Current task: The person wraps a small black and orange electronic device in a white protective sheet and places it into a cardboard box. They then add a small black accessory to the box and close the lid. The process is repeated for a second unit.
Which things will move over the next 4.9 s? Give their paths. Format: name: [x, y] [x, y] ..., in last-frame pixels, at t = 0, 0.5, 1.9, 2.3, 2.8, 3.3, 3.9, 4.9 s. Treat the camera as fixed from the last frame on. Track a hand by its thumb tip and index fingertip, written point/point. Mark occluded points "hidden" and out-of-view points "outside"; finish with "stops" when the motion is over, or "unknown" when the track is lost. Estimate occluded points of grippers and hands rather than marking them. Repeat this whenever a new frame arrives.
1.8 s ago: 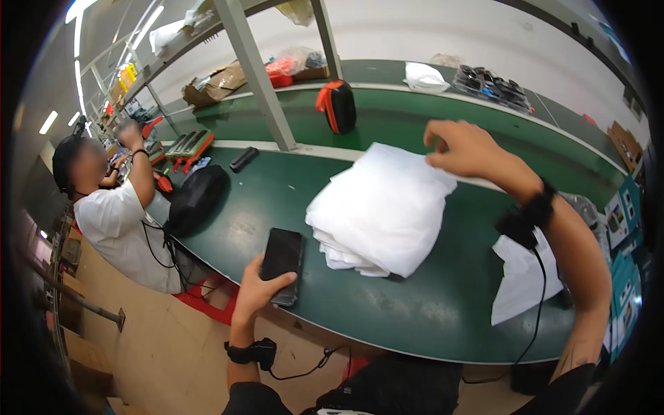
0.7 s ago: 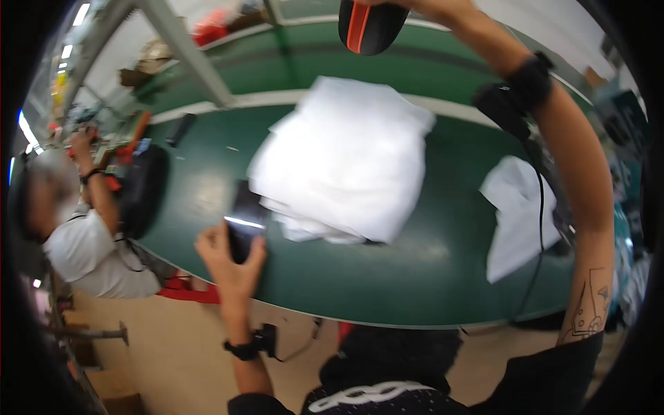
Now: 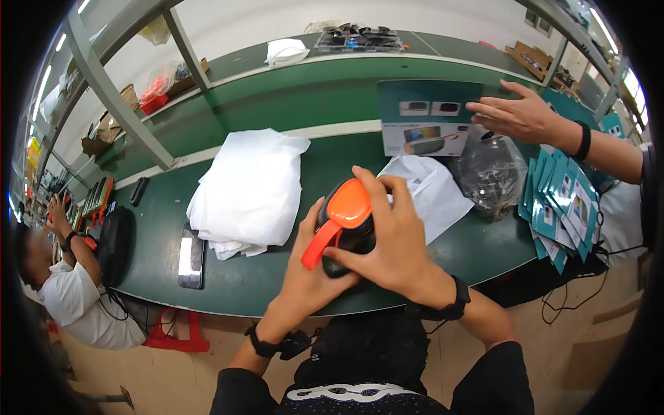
black and orange speaker: [348, 226] [356, 215] [354, 219] [343, 233] [312, 218] [402, 174] [377, 204] [340, 253]
teal and white cardboard box: [427, 122] [420, 121] [408, 119] [392, 88] [407, 105] [416, 112] [412, 112] [403, 114]
left hand: [363, 264]/[325, 202] [360, 254]/[332, 210] [360, 258]/[333, 210] [318, 227]/[344, 221] [279, 215]/[325, 208] [386, 209]/[361, 135] [371, 234]/[350, 166] [349, 264]/[333, 221]
right hand: [335, 249]/[360, 169] [447, 105]/[433, 76] [447, 106]/[435, 75] [424, 75]/[428, 64] [404, 94]/[405, 82] [409, 96]/[414, 84] [390, 118]/[401, 100] [413, 124]/[413, 110]

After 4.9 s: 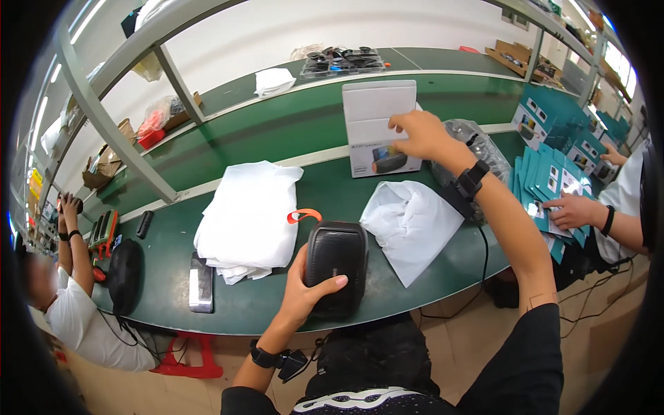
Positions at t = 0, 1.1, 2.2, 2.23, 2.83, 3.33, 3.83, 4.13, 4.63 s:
black and orange speaker: [336, 269] [354, 216] [377, 224] [377, 224] [385, 214] [385, 214] [385, 214] [381, 224] [365, 229]
white protective bag: [410, 225] [402, 310] [401, 358] [401, 358] [407, 349] [388, 231] [377, 222] [380, 210] [352, 207]
left hand: [346, 278]/[329, 241] [372, 250]/[334, 193] [381, 240]/[385, 192] [383, 243]/[391, 196] [391, 252]/[387, 229] [331, 194]/[339, 193] [352, 251]/[337, 200] [382, 225]/[364, 201] [326, 211]/[347, 202]
right hand: [395, 142]/[394, 129] [404, 300]/[390, 276] [396, 341]/[379, 333] [395, 342]/[378, 334] [407, 331]/[391, 323] [423, 190]/[413, 181] [416, 232]/[413, 200] [389, 248]/[392, 207] [444, 210]/[447, 202]

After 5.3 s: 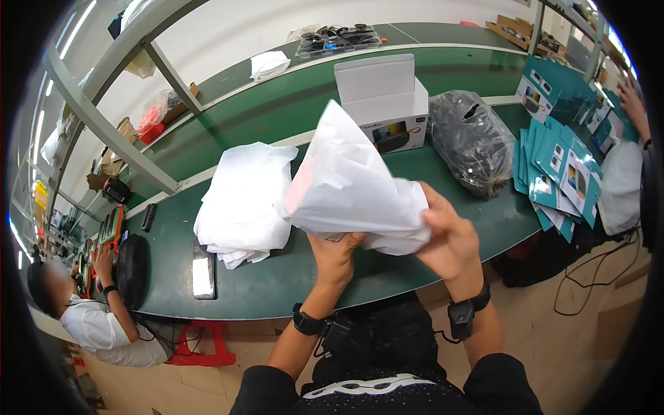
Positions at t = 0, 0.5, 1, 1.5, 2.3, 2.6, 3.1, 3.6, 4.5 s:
black and orange speaker: [351, 205] [416, 208] [450, 203] [394, 164] [417, 180] [454, 182] [465, 179] [453, 182] [429, 184]
teal and white cardboard box: [384, 109] [384, 109] [376, 108] [401, 203] [410, 193] [416, 189] [408, 169] stops
white protective bag: [351, 189] [410, 207] [435, 188] [387, 149] [409, 173] [425, 178] [409, 176] [409, 180] [416, 180]
left hand: [360, 228]/[325, 196] [409, 219]/[384, 172] [349, 104]/[309, 93] [345, 171]/[338, 146] [360, 182]/[358, 155] [365, 192]/[362, 154] [437, 174]/[444, 151] [435, 194]/[420, 154] [415, 192]/[408, 155]
right hand: [430, 201]/[411, 182] [442, 229]/[441, 172] [477, 188]/[424, 185] [421, 179]/[389, 116] [442, 200]/[404, 147] [472, 171]/[487, 128] [464, 182]/[465, 173] [461, 168]/[473, 153] [434, 190]/[435, 160]

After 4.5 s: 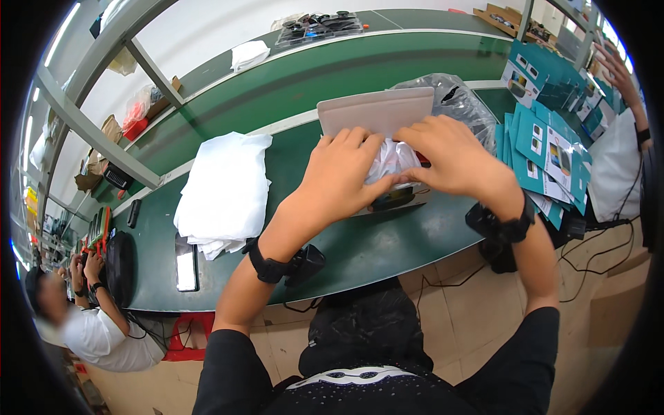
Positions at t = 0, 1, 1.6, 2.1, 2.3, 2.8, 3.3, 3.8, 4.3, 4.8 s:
black and orange speaker: [388, 166] [386, 171] [395, 168] [393, 166] [391, 161] [383, 142] [366, 83] [380, 127] [378, 135] [359, 172]
teal and white cardboard box: [379, 158] [379, 158] [379, 158] [379, 158] [379, 158] [375, 172] [371, 197] [371, 197] [356, 199] [340, 166]
white protective bag: [388, 164] [387, 171] [403, 168] [398, 163] [396, 159] [367, 143] [343, 116] [387, 138] [391, 142] [356, 169]
left hand: [387, 177]/[379, 138] [389, 196]/[371, 151] [404, 193]/[387, 144] [404, 189]/[388, 139] [403, 190]/[387, 135] [386, 178]/[362, 123] [373, 130]/[342, 79] [412, 151]/[380, 90] [379, 164]/[377, 101] [400, 195]/[398, 143]
right hand: [408, 174]/[408, 143] [409, 205]/[410, 160] [416, 171]/[403, 144] [408, 137]/[405, 130] [392, 127]/[390, 120] [435, 132]/[423, 115] [400, 135]/[407, 73] [420, 108]/[414, 107] [410, 181]/[413, 153] [411, 171]/[412, 136]

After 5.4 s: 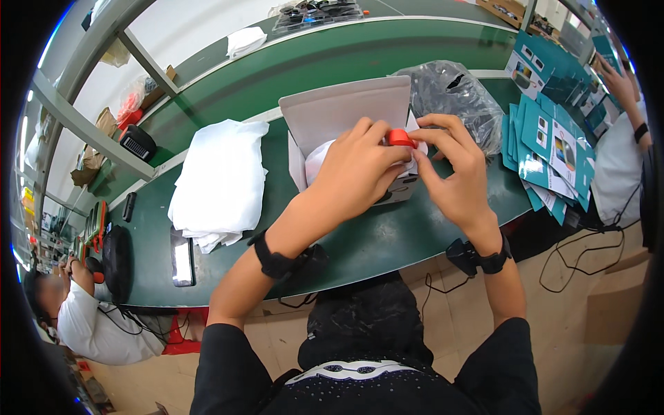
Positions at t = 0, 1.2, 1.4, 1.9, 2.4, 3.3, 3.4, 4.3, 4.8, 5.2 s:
white protective bag: [337, 164] [363, 162] [345, 168] [360, 164] [358, 166] [344, 169] [343, 169] [347, 170] [347, 170] [342, 170]
small black coiled cable: hidden hidden hidden hidden hidden [457, 84] [455, 83] [452, 95] [438, 144] [405, 145]
left hand: [396, 169]/[407, 155] [349, 174]/[330, 150] [392, 173]/[398, 156] [380, 168]/[371, 148] [387, 171]/[396, 157] [402, 180]/[410, 156] [403, 180]/[410, 157] [389, 173]/[403, 154] [402, 196]/[405, 164] [401, 196]/[401, 163]
right hand: [424, 154]/[417, 129] [408, 197]/[405, 172] [411, 219]/[405, 188] [475, 216]/[473, 197] [457, 99]/[453, 94] [460, 91]/[472, 90] [462, 89]/[475, 88] [465, 96]/[464, 90] [447, 139]/[440, 123] [417, 165]/[417, 154]

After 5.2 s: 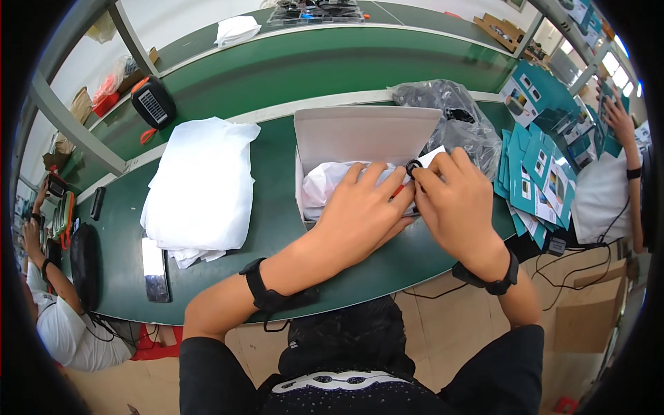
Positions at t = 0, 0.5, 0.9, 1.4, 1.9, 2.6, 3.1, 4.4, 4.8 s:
black and orange speaker: [353, 189] [355, 189] [355, 188] [351, 190] [348, 192] [349, 187] [388, 41] stops
teal and white cardboard box: [365, 168] [365, 168] [365, 167] [364, 167] [366, 167] [364, 168] [362, 171] [385, 46] [385, 46]
white protective bag: [340, 187] [340, 187] [341, 187] [337, 188] [336, 190] [337, 185] [384, 40] stops
small black coiled cable: [414, 169] [416, 179] [418, 176] [417, 181] [419, 199] [415, 187] [412, 178] hidden hidden
black and orange speaker: [154, 103] [154, 103] [154, 103] [154, 103] [154, 103] [154, 103] [154, 103] [211, 82] [252, 64]
left hand: [404, 221]/[408, 187] [403, 222]/[409, 183] [405, 219]/[412, 183] [408, 221]/[414, 187] [404, 222]/[417, 181] [402, 223]/[421, 198] [337, 231]/[282, 145] [234, 56]/[215, 29] [268, 54]/[248, 29]
right hand: [425, 192]/[427, 181] [434, 200]/[423, 179] [430, 202]/[435, 192] [439, 206]/[439, 189] [429, 200]/[434, 162] [433, 209]/[432, 159] [419, 198]/[421, 166] [361, 199]/[355, 198] [372, 185]/[365, 180]

